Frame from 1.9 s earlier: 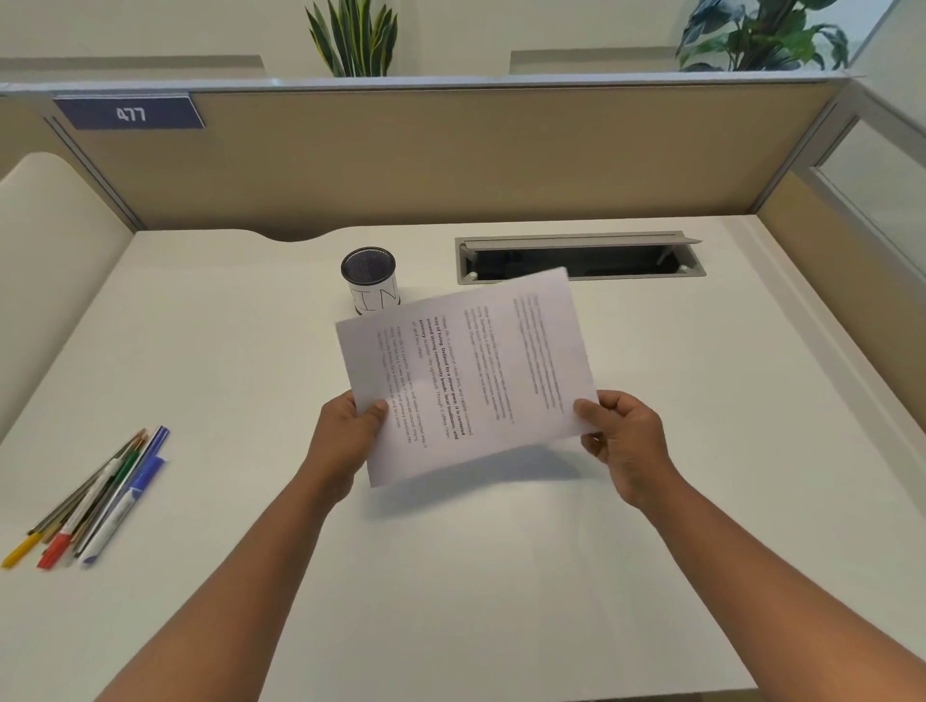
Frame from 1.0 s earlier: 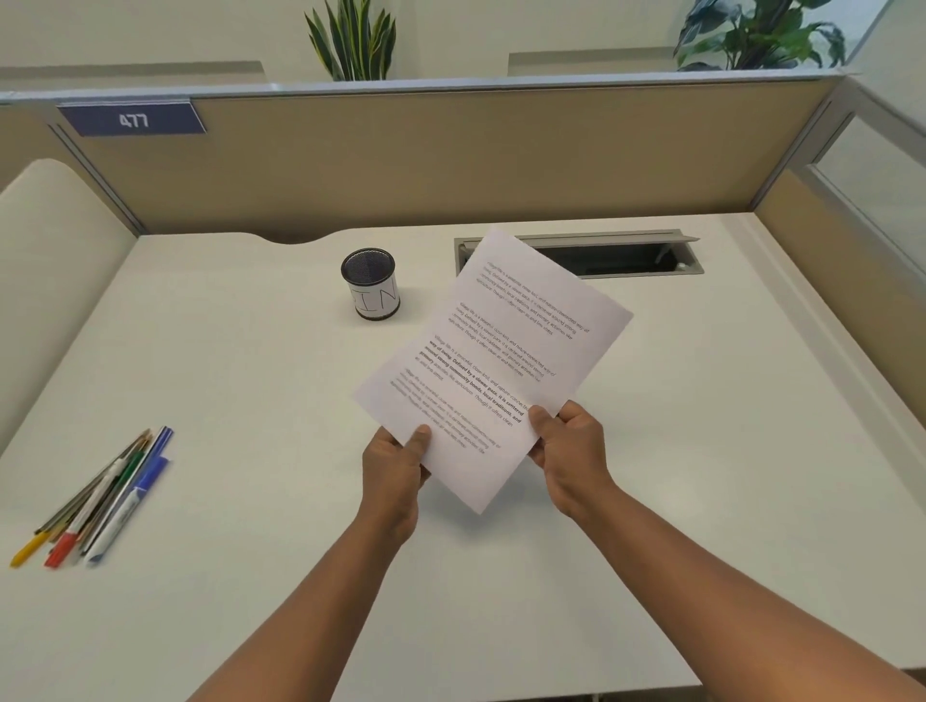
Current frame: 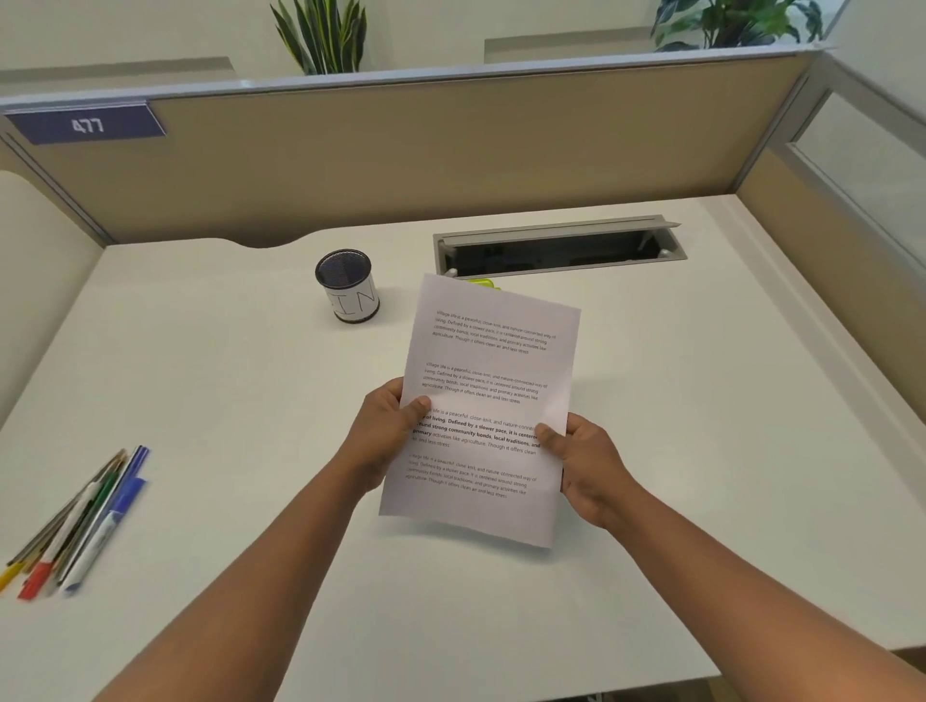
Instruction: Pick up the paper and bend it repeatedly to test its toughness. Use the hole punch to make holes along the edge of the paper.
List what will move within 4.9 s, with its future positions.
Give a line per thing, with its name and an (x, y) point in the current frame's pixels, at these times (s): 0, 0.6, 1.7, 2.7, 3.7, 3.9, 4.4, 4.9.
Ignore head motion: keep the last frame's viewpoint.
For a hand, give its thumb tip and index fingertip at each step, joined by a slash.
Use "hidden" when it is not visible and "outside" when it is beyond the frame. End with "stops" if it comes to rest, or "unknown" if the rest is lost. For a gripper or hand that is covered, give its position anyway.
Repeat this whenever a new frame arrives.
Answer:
printed white paper sheet: (483, 407) (544, 400) (548, 377) (534, 444) (513, 451) stops
green hole punch: (482, 284) (482, 284) (484, 286) (422, 442) (424, 459) stops
left hand: (425, 400)/(436, 388) (464, 352)/(457, 345) (482, 282)/(475, 289) (419, 438)/(394, 447) (420, 451)/(397, 465) (421, 450)/(397, 465) (422, 450)/(403, 463) (423, 451)/(409, 460)
right hand: (537, 429)/(528, 418) (588, 425)/(586, 417) (584, 400)/(580, 391) (581, 450)/(572, 444) (559, 451)/(551, 445) stops

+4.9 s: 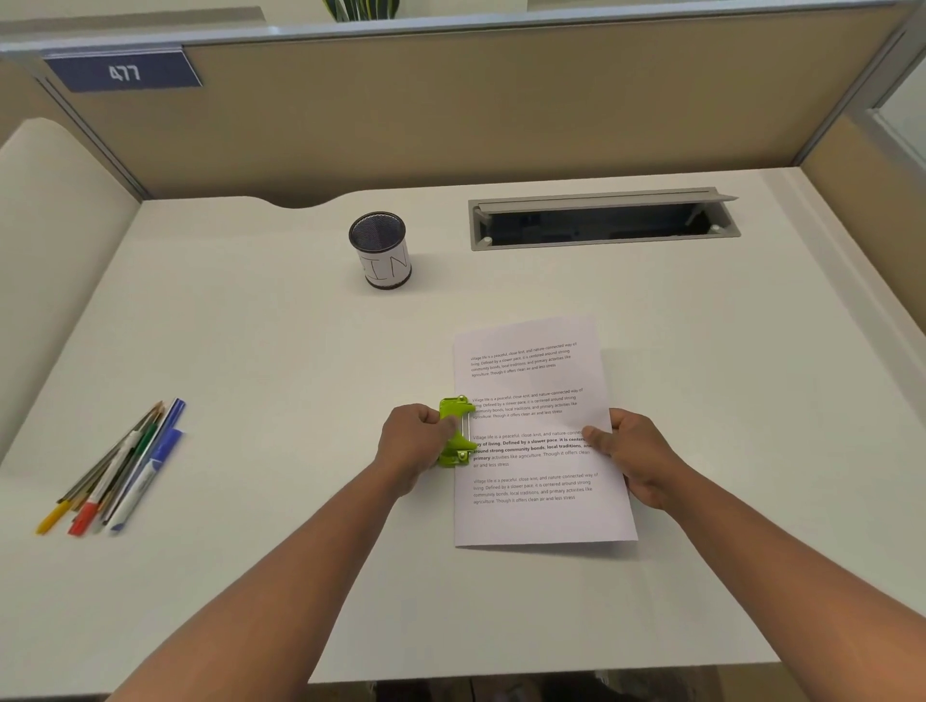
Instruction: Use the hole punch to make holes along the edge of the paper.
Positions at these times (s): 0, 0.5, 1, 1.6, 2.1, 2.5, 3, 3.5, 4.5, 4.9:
printed white paper sheet: (535, 427) (536, 427) (536, 428) (536, 430) (556, 423) (617, 419) (732, 385) (817, 368) (805, 368) (768, 339)
left hand: (452, 422)/(438, 430) (455, 425)/(438, 424) (461, 429)/(438, 416) (458, 430)/(435, 418) (462, 430)/(437, 417) (496, 392)/(446, 370) (669, 367)/(675, 354) (729, 358)/(758, 345) (718, 361)/(732, 354) (702, 370)/(704, 350)
right hand: (584, 433)/(576, 426) (585, 432)/(576, 425) (583, 431)/(575, 424) (583, 431)/(576, 425) (608, 428)/(600, 423) (674, 433)/(666, 425) (803, 421)/(792, 408) (852, 427)/(862, 410) (863, 433)/(864, 413) (810, 445)/(824, 415)

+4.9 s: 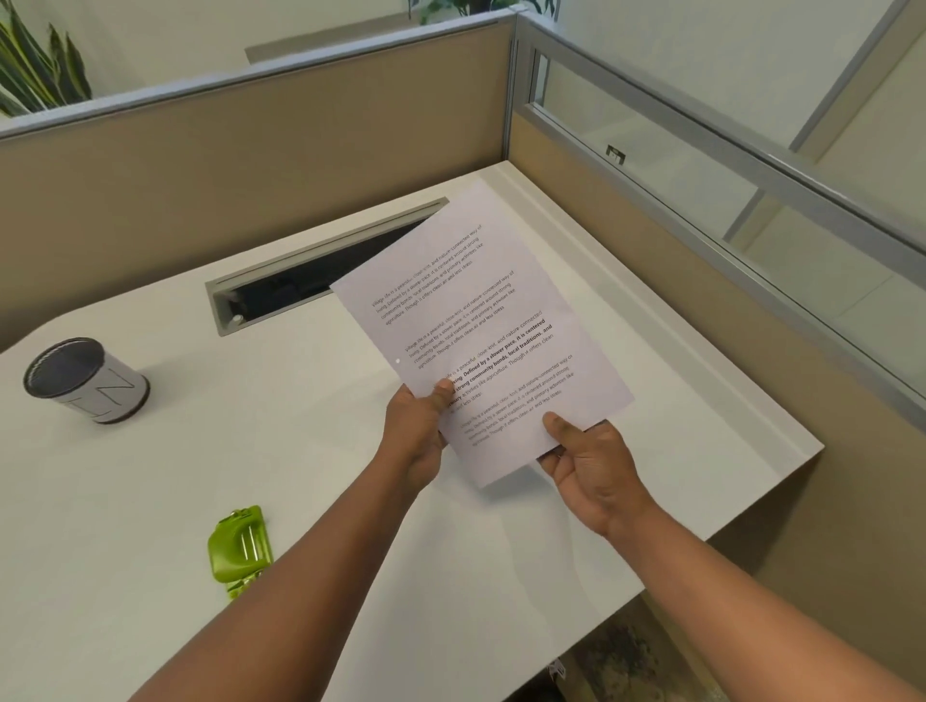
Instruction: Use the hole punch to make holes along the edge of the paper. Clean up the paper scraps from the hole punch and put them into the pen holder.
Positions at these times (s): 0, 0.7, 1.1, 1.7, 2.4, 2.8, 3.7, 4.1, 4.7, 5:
printed white paper sheet: (483, 336) (493, 373) (488, 352) (491, 361) (560, 345) (568, 357) (565, 374) stops
left hand: (449, 383)/(445, 364) (402, 363)/(362, 317) (396, 372)/(405, 356) (407, 399)/(419, 382) (473, 295)/(494, 294) (507, 299)/(520, 291) (510, 318)/(495, 283) (521, 366)/(495, 329) (502, 387)/(480, 345) (380, 433)/(369, 407)
right hand: (543, 419)/(548, 385) (571, 392)/(566, 367) (569, 396)/(567, 384) (559, 417)/(562, 402) (656, 375)/(666, 353) (654, 396)/(677, 368) (645, 403)/(670, 383) (584, 408)/(601, 366) (537, 419)/(560, 364) (406, 471)/(414, 402)

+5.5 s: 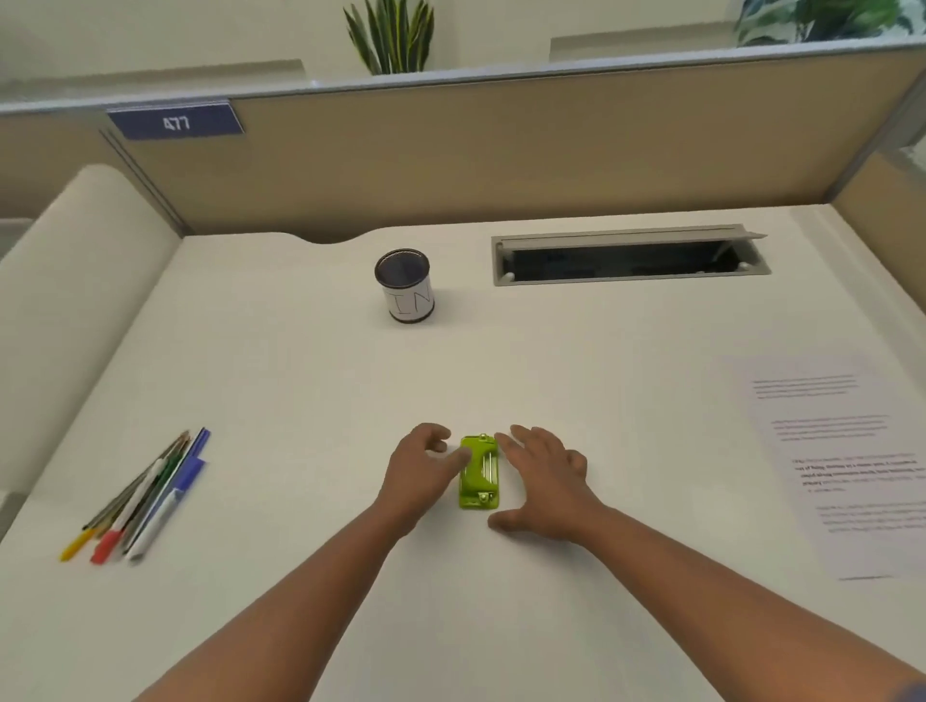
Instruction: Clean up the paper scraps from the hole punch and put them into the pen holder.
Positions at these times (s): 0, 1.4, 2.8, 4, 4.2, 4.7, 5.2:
green hole punch: (479, 470) (478, 470) (383, 449) stops
tiny white paper scrap: hidden hidden (476, 486) (463, 427) (440, 344) (397, 265) hidden
left hand: (471, 454)/(456, 444) (479, 468)/(456, 458) (358, 417)/(349, 417) (332, 449)/(346, 414) stops
right hand: (488, 520)/(500, 432) (483, 520)/(498, 423) (484, 503)/(486, 440) (487, 424)/(471, 427) (456, 338)/(443, 345) (423, 257)/(408, 261) (416, 260)/(406, 263)

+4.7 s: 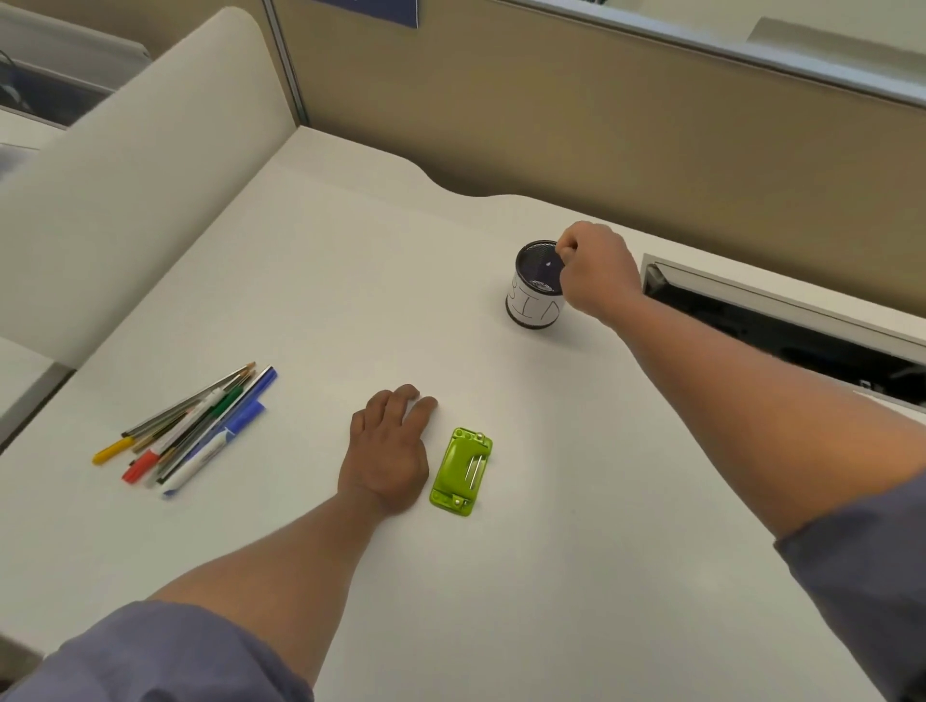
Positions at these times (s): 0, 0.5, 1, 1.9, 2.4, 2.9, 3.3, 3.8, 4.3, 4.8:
tiny white paper scrap: hidden hidden (564, 461) (572, 501) (586, 452) (571, 265) (560, 250) hidden hidden hidden
left hand: (405, 447)/(427, 409) (405, 446)/(426, 408) (405, 445)/(427, 407) (405, 444)/(427, 408) (407, 444)/(428, 407) (407, 444)/(426, 408) (406, 445)/(426, 409) (408, 445)/(426, 408) (407, 444)/(427, 408) (409, 448)/(421, 439)
right hand: (584, 266)/(563, 264) (578, 270)/(566, 270) (578, 465)/(569, 470) (589, 506)/(594, 525) (593, 455)/(594, 465) (579, 271)/(570, 279) (573, 259)/(559, 255) (580, 263)/(568, 257) (560, 332)/(556, 319) (501, 480)/(482, 434)

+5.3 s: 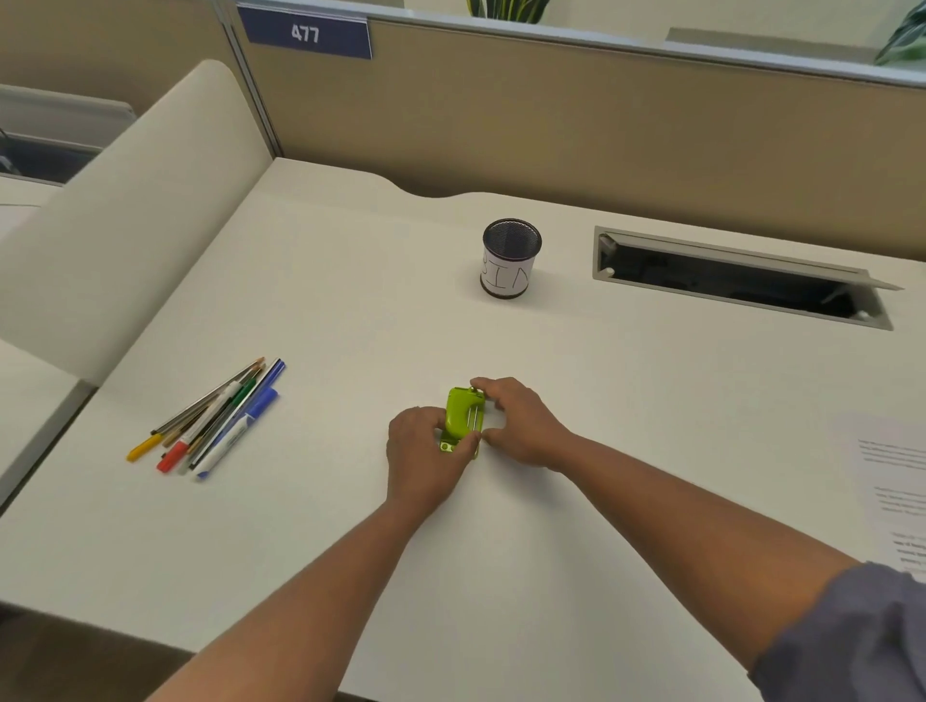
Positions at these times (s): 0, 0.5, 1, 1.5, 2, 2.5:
green hole punch: (463, 418) (466, 418) (523, 400) (606, 368) (635, 329) (630, 318)
left hand: (476, 435)/(460, 432) (480, 433)/(469, 430) (528, 419)/(521, 402) (595, 382)/(594, 362) (628, 328)/(630, 310) (625, 315)/(624, 296)
right hand: (485, 435)/(476, 382) (474, 436)/(477, 386) (538, 415)/(550, 389) (617, 390)/(626, 350) (642, 342)/(659, 318) (639, 327)/(654, 311)

